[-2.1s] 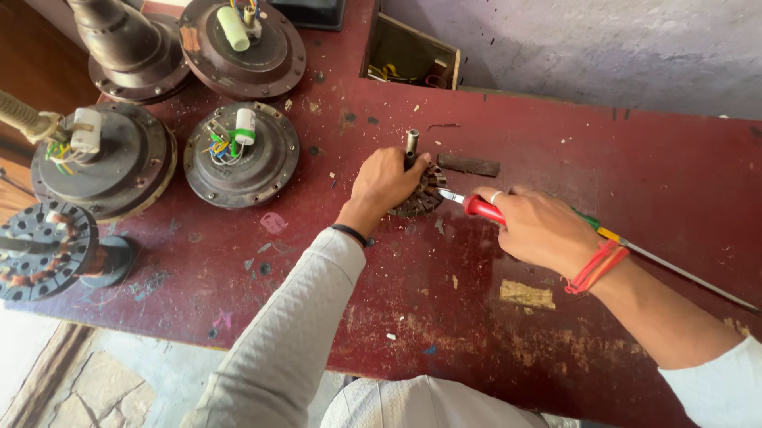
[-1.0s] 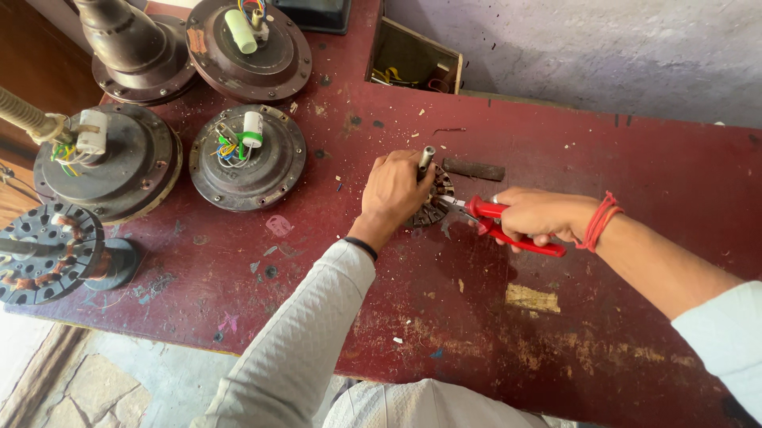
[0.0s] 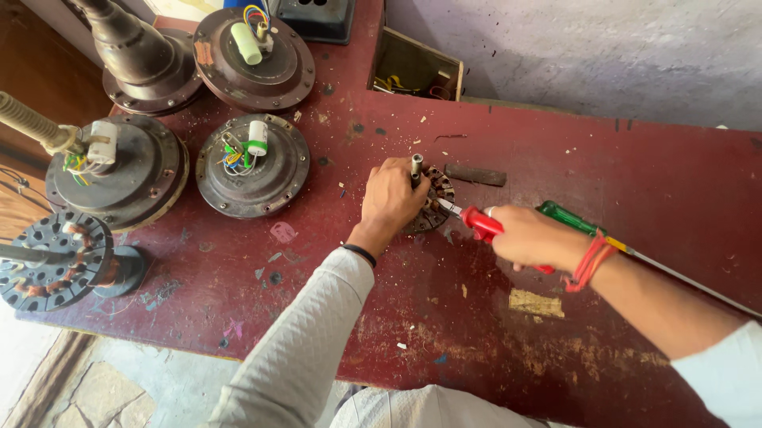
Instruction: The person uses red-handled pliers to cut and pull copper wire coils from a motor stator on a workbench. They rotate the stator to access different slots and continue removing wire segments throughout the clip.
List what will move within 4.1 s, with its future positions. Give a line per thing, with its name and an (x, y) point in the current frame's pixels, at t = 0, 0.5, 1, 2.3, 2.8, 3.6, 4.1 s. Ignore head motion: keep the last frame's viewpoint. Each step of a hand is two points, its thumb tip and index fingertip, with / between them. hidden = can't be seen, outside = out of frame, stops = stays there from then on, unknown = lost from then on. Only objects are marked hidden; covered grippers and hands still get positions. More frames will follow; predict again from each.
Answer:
red-handled pliers: (481, 224) (480, 217) (477, 211) (478, 197) (473, 199) (490, 200) (507, 218)
small slotted motor stator with shaft: (426, 200) (421, 197) (421, 194) (421, 195) (413, 199) (405, 193) (410, 193)
cut copper coil piece: hidden hidden hidden hidden hidden (440, 182) (459, 207)
left hand: (424, 177)/(424, 167) (417, 174)/(418, 157) (413, 174)/(415, 163) (426, 159)/(412, 174) (403, 171)/(417, 157) (398, 161)/(402, 155) (406, 176)/(385, 170)
right hand: (509, 247)/(492, 240) (503, 239)/(473, 233) (506, 232)/(475, 189) (514, 205)/(479, 193) (498, 226)/(464, 179) (504, 223)/(485, 217) (537, 239)/(511, 199)

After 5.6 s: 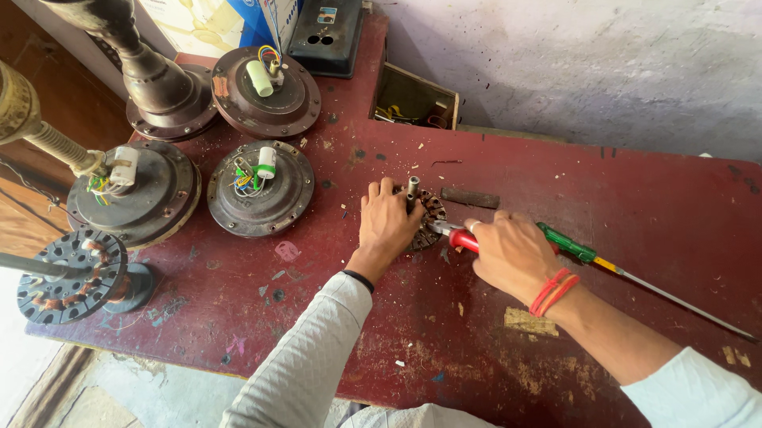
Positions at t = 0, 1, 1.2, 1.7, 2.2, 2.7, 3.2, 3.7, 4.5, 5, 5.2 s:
red-handled pliers: (467, 239) (462, 248) (457, 254) (469, 250) (464, 247) (464, 243) (468, 245) (458, 240) (479, 221) (465, 222) (467, 221)
small slotted motor stator with shaft: (418, 220) (407, 224) stops
left hand: (417, 205)/(407, 208) (423, 158)/(424, 191) (426, 160)/(424, 195) (436, 187)/(433, 186) (409, 226)/(387, 187) (410, 261)/(366, 192) (408, 261)/(368, 195) (409, 259)/(368, 197) (408, 258)/(371, 197) (409, 261)/(377, 196) (408, 262)/(378, 196)
right hand: (499, 256)/(476, 225) (485, 271)/(469, 234) (480, 270)/(476, 255) (487, 275)/(473, 267) (489, 269)/(464, 229) (488, 265)/(465, 223) (485, 260)/(469, 262) (485, 261)/(463, 224) (505, 246)/(470, 201) (491, 239)/(455, 208) (493, 226)/(455, 214)

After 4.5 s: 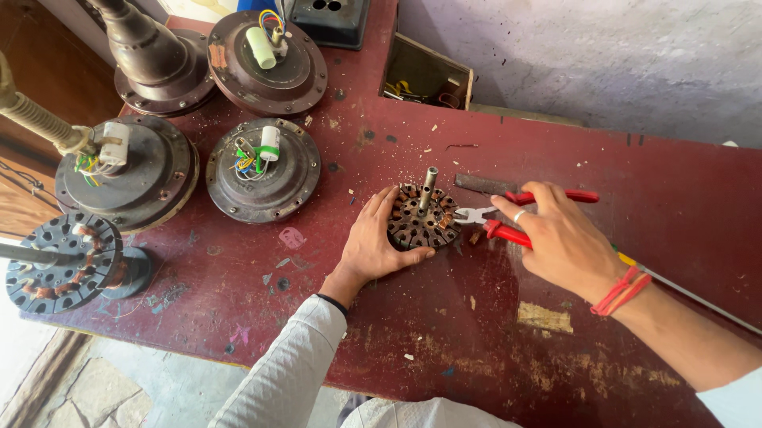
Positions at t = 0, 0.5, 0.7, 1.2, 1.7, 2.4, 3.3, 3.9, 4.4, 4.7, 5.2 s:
red-handled pliers: (506, 218) (490, 217) (491, 216) (490, 221) (488, 219) (526, 225) (567, 238) (553, 251) (536, 251) (522, 255) (487, 232)
small slotted motor stator with shaft: (423, 216) (424, 217) (423, 217) (420, 222) (422, 217) (427, 222) (425, 224) (416, 217) (431, 197) (418, 211) (393, 205)
cut copper coil piece: (445, 220) (445, 215) (446, 215) (442, 216) (446, 213) (486, 207) (466, 237) stops
left hand: (429, 254)/(391, 187) (430, 257)/(397, 186) (429, 257)/(398, 187) (426, 262)/(395, 193) (428, 256)/(399, 187) (431, 262)/(401, 192) (369, 212)/(351, 178) (403, 194)/(392, 183) (395, 191)/(414, 171) (382, 183)/(402, 168) (376, 191)/(354, 154)
right hand: (533, 245)/(497, 197) (516, 237)/(479, 202) (520, 223)/(478, 208) (520, 236)/(474, 206) (515, 236)/(479, 202) (543, 249)/(519, 244) (557, 264)/(541, 226) (552, 276)/(533, 251) (536, 276)/(521, 255) (522, 282)/(509, 258) (474, 247)/(486, 238)

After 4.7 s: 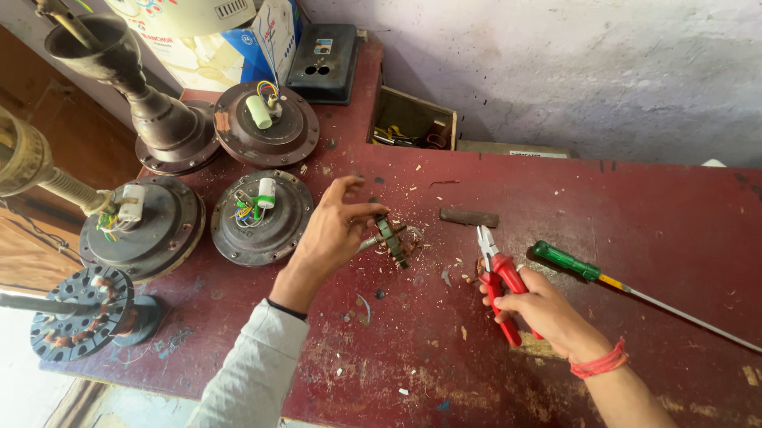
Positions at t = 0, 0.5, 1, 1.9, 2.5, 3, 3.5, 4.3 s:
red-handled pliers: (498, 276) (464, 256) (427, 234) (436, 270) (429, 264) stops
small slotted motor stator with shaft: (391, 240) (373, 236) (365, 253) (389, 201) stops
left hand: (362, 218)/(378, 204) (358, 225)/(340, 194) (362, 227)/(353, 231) (354, 203)/(371, 196) (361, 202)/(376, 196) (366, 206)/(379, 202) stops
right hand: (499, 301)/(487, 279) (452, 270)/(465, 262) (419, 249)/(441, 229) (446, 293)/(433, 273) (436, 283)/(430, 270) (413, 290)/(427, 293) (438, 297)/(430, 286) (417, 294)/(418, 294)

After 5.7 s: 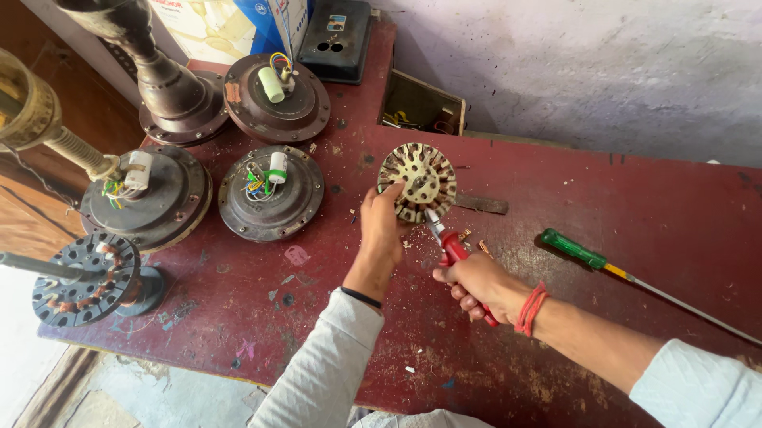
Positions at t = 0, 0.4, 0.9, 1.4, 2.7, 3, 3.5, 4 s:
right hand: (442, 277)/(447, 274) (455, 272)/(449, 271) (451, 266)/(450, 276) (457, 276)/(457, 269) (446, 286)/(446, 279) (452, 287)/(443, 278) (459, 282)/(446, 277) (426, 278)/(435, 275)

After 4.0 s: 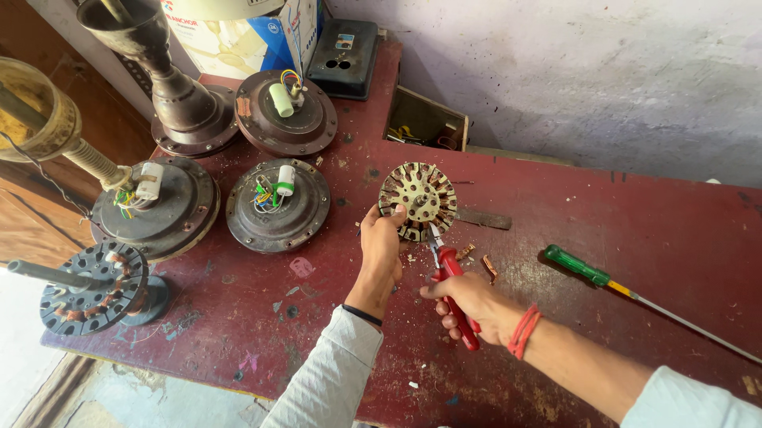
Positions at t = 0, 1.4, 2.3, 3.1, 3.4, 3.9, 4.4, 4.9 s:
red-handled pliers: (446, 266) (502, 296) (521, 258) (462, 282) (457, 276) (464, 270) stops
small slotted motor stator with shaft: (417, 202) (431, 215) (429, 218) (429, 213) (432, 211) (429, 202) stops
left hand: (400, 206)/(399, 199) (416, 222)/(405, 209) (413, 238)/(381, 206) (428, 238)/(425, 229) (424, 233)/(427, 227) (423, 223)/(425, 217) stops
right hand: (431, 294)/(440, 291) (497, 308)/(498, 315) (510, 289)/(500, 243) (469, 310)/(454, 282) (465, 307)/(457, 291) (470, 299)/(464, 287) stops

